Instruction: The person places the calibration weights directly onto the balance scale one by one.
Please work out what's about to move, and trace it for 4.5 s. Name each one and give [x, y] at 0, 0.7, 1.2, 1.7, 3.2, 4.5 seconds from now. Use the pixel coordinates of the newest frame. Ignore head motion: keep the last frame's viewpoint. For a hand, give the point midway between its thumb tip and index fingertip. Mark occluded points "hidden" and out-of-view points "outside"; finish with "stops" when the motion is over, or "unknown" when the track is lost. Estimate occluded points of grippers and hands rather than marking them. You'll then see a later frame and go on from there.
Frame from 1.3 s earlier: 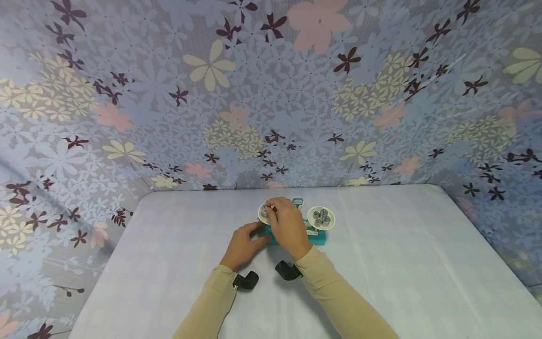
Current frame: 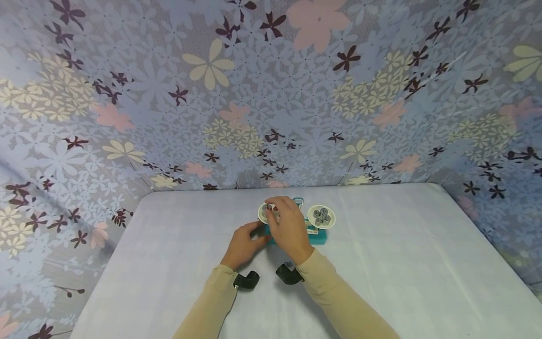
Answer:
right hand: [273, 206] [279, 215] [281, 224] [284, 235] [300, 254] [303, 261]

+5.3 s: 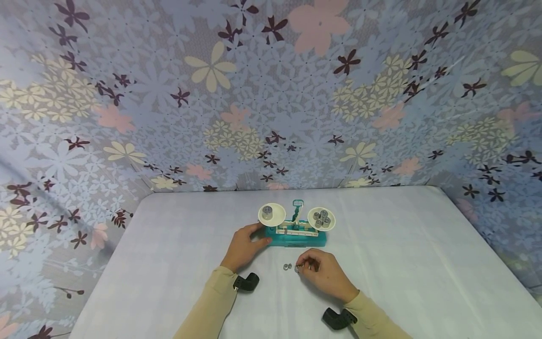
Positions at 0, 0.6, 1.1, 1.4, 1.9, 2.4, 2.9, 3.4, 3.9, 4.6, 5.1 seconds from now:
medium silver calibration weight: [298, 269] [297, 269] [296, 267] [296, 266] [294, 262] [292, 257] [290, 250] [289, 242] [286, 234] [284, 225] [280, 220]

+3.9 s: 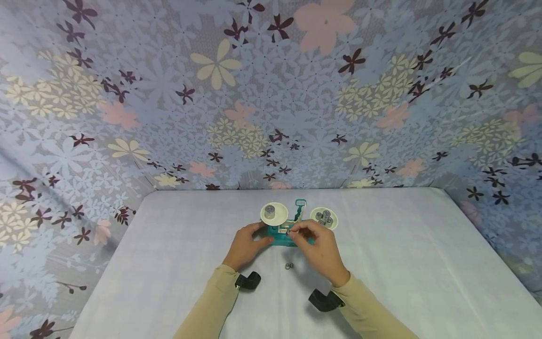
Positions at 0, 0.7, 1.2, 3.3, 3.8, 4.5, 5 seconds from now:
medium silver calibration weight: [289, 233] [286, 224] [282, 219] [277, 211] stops
right hand: [297, 231] [294, 223] [290, 217] [285, 209] stops

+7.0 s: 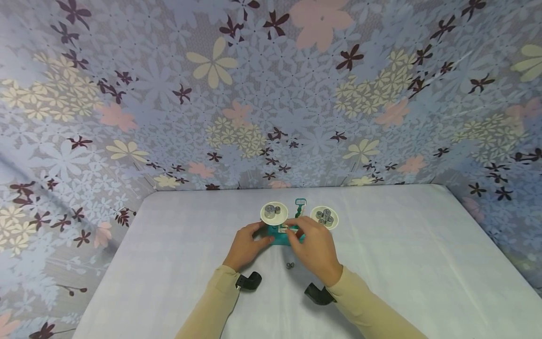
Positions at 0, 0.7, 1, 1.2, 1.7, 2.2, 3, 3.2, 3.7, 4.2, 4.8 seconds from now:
right hand: [292, 227] [294, 238] [294, 244] [294, 247] [294, 252] [293, 254] [293, 259] [293, 260] stops

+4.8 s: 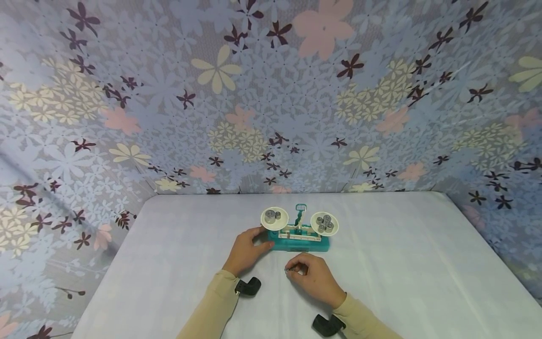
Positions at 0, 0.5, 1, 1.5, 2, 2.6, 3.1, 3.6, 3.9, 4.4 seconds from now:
small silver calibration weight: [287, 271] [287, 271] [287, 271] [287, 271] [287, 270] [287, 267] [286, 265] [286, 263] [285, 261] [282, 256]
right hand: [294, 268] [293, 268] [293, 268] [293, 268] [293, 267] [293, 265] [293, 263] [293, 260] [292, 257] [289, 253]

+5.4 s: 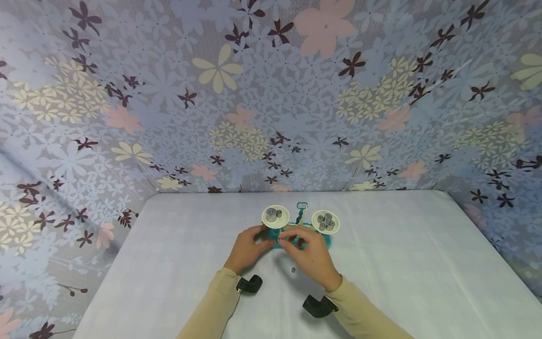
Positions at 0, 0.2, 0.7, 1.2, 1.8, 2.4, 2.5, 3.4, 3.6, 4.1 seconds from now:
small silver calibration weight: [279, 239] [278, 237] [275, 232] [273, 228] [273, 224] stops
right hand: [286, 239] [286, 237] [283, 233] [280, 227] [279, 222] stops

